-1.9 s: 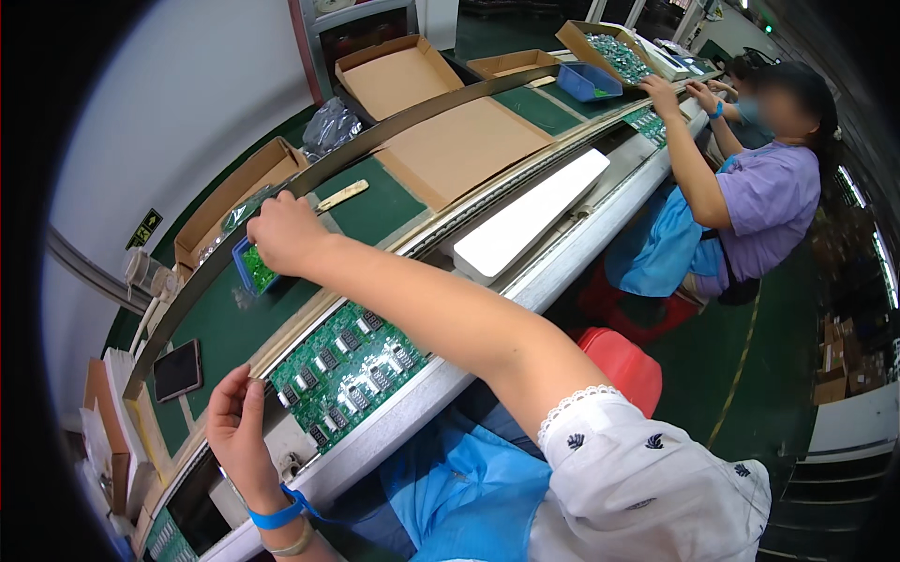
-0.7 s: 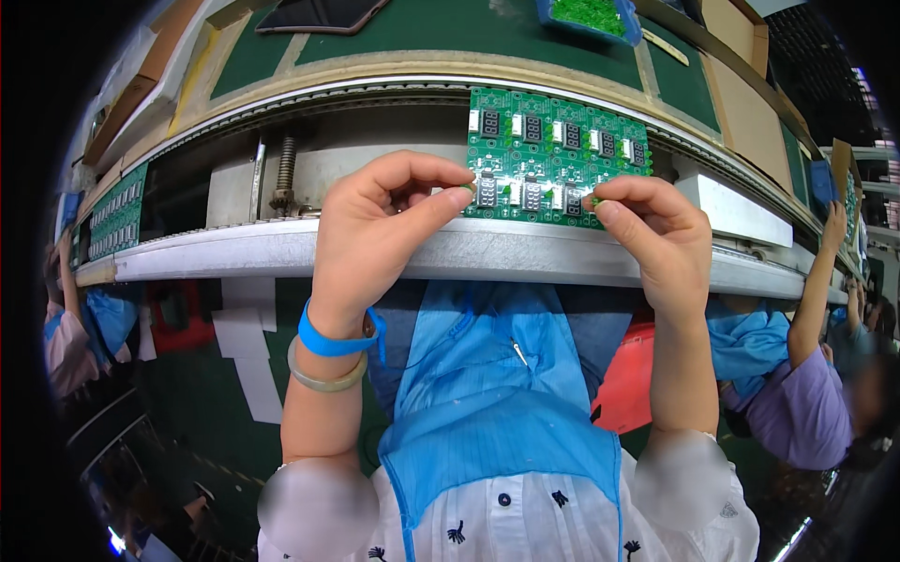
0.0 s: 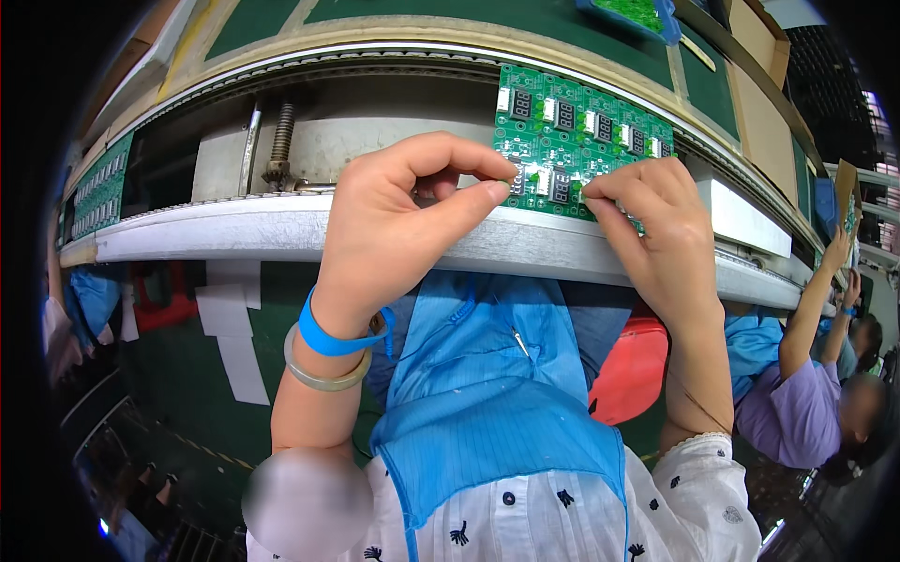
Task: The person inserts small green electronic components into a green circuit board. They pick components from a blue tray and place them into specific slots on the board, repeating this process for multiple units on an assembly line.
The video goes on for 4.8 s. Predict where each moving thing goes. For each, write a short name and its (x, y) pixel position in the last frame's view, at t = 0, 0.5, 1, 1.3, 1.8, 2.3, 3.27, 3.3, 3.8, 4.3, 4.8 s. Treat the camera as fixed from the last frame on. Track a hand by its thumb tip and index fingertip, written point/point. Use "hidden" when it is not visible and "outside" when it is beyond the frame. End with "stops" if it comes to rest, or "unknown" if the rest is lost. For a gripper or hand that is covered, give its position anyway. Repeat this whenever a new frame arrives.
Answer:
left hand: (489, 197)/(499, 171) (491, 200)/(503, 177) (489, 201)/(501, 180) (492, 200)/(503, 176) (491, 194)/(507, 173) (486, 194)/(500, 174) (504, 186)/(519, 181) (505, 186)/(519, 182) (512, 186)/(523, 180) (517, 185)/(525, 185) (512, 188)/(516, 186)
right hand: (604, 205)/(603, 191) (599, 206)/(596, 193) (597, 205)/(598, 194) (596, 206)/(595, 196) (594, 205)/(592, 195) (648, 183)/(650, 170) (661, 186)/(665, 175) stops

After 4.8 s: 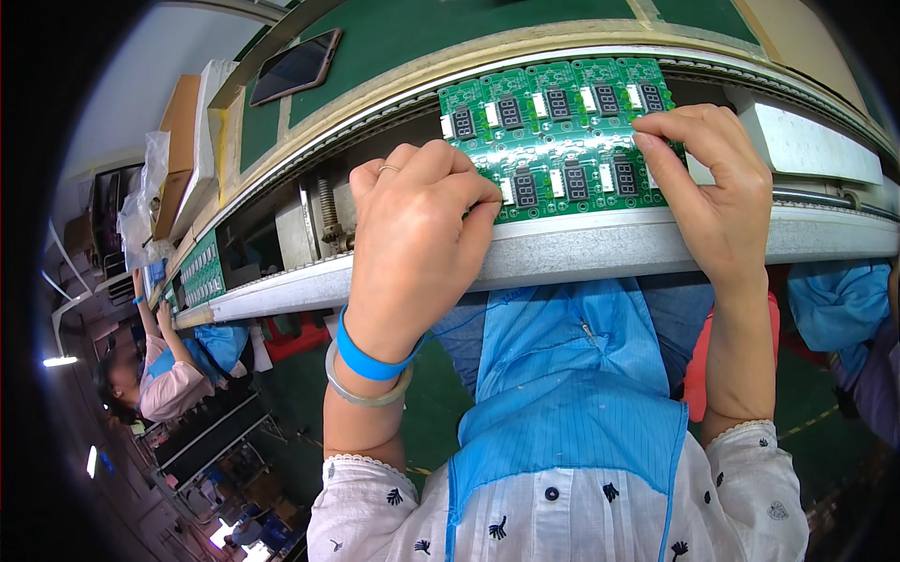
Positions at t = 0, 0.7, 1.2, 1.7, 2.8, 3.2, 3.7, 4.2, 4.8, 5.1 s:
small green LED: hidden hidden hidden hidden (636, 145) (649, 150) (653, 155) (642, 166) (633, 170) (631, 170)
small green LED: hidden hidden hidden hidden (573, 131) (582, 144) (584, 154) stops
left hand: (485, 206)/(486, 204) outside outside outside (557, 148)/(565, 121) (561, 158)/(570, 140) (564, 167)/(573, 147) (561, 168)/(572, 151) stops
right hand: (648, 144)/(650, 128) outside outside outside (653, 151)/(636, 121) (665, 159)/(652, 138) (679, 167)/(667, 142) (675, 166)/(666, 153) (671, 173)/(664, 160) (667, 171)/(662, 160)

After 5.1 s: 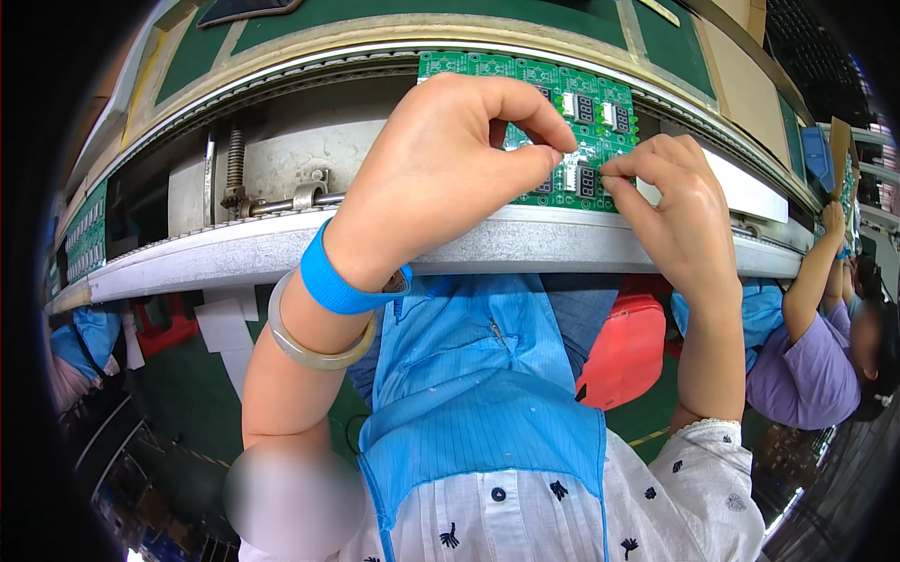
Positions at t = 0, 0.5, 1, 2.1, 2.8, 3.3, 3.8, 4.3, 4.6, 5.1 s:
left hand: (539, 162)/(552, 148) (552, 162)/(566, 145) (540, 161)/(561, 143) (521, 171)/(546, 147) (508, 42)/(519, 29) outside outside outside (510, 12)/(518, 5) (555, 69)/(582, 55)
right hand: (620, 184)/(617, 173) (659, 153)/(657, 144) (663, 153)/(662, 142) (648, 156)/(653, 149) (632, 159)/(639, 157) (621, 174)/(623, 172) (624, 177)/(623, 174) (626, 169)/(631, 173) (637, 163)/(635, 158) outside

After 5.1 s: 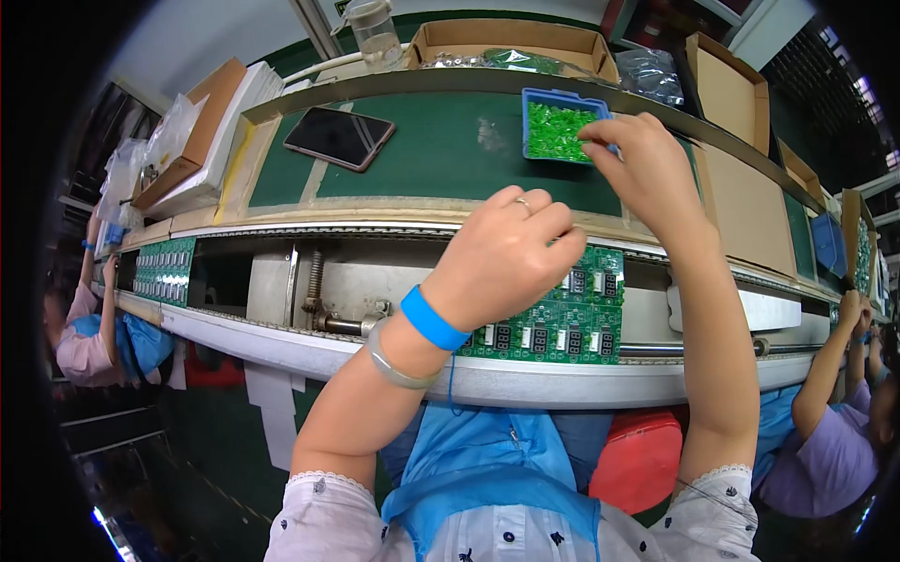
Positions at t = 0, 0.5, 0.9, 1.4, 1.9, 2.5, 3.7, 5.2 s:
small green LED: hidden hidden (622, 172) (643, 316) (634, 325) (628, 328) stops
left hand: (553, 251)/(570, 241) (564, 250)/(574, 242) (560, 231)/(572, 223) (569, 238)/(582, 227) (568, 234)/(584, 225) unknown
right hand: (591, 148)/(591, 137) (566, 128)/(564, 118) (632, 178)/(619, 170) (646, 314)/(641, 305) (637, 327)/(632, 317) (632, 333)/(632, 323) stops

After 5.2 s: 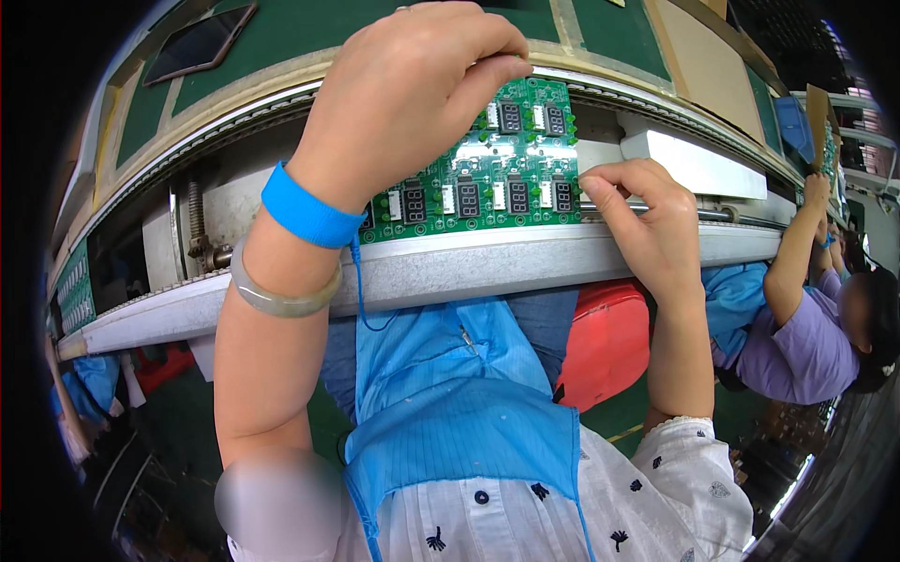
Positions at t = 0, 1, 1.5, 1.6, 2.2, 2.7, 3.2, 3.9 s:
small green LED: (581, 180) (565, 130) (547, 115) (561, 117) (581, 115) (606, 146) (502, 203) (502, 205)
left hand: (509, 61)/(501, 52) (542, 136)/(536, 145) (528, 123)/(528, 120) (544, 120)/(538, 123) (558, 120)/(547, 126) (550, 92)/(541, 105) outside outside
right hand: (590, 187)/(593, 177) (578, 141)/(580, 123) (570, 130)/(575, 115) (576, 131)/(581, 113) (587, 125)/(591, 108) (605, 157)/(613, 140) (521, 209)/(521, 198) (522, 208)/(518, 198)

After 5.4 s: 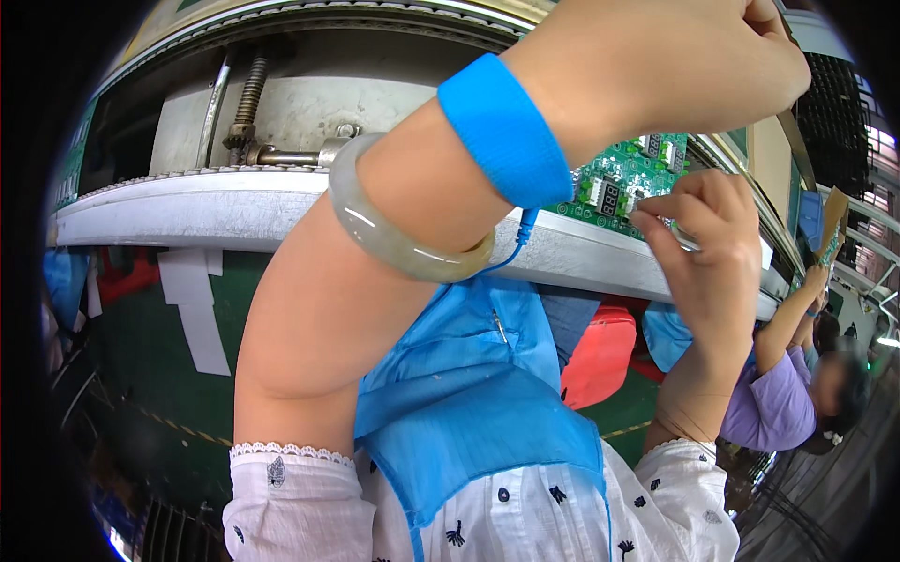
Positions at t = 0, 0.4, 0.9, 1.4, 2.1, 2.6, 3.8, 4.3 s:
small green LED: hidden hidden hidden (748, 117) (710, 227) (650, 223) hidden hidden
left hand: (808, 38)/(771, 77) (730, 21)/(719, 40) outside/(656, 4) outside/(693, 28) (744, 23)/(710, 50) (746, 16)/(724, 54) (765, 27)/(733, 62) outside/(673, 24)
right hand: (648, 220)/(657, 208) (705, 14)/(701, 6) outside (758, 130)/(748, 100) (712, 236)/(716, 218) (659, 238)/(664, 231) (700, 211)/(703, 200) (665, 5)/outside

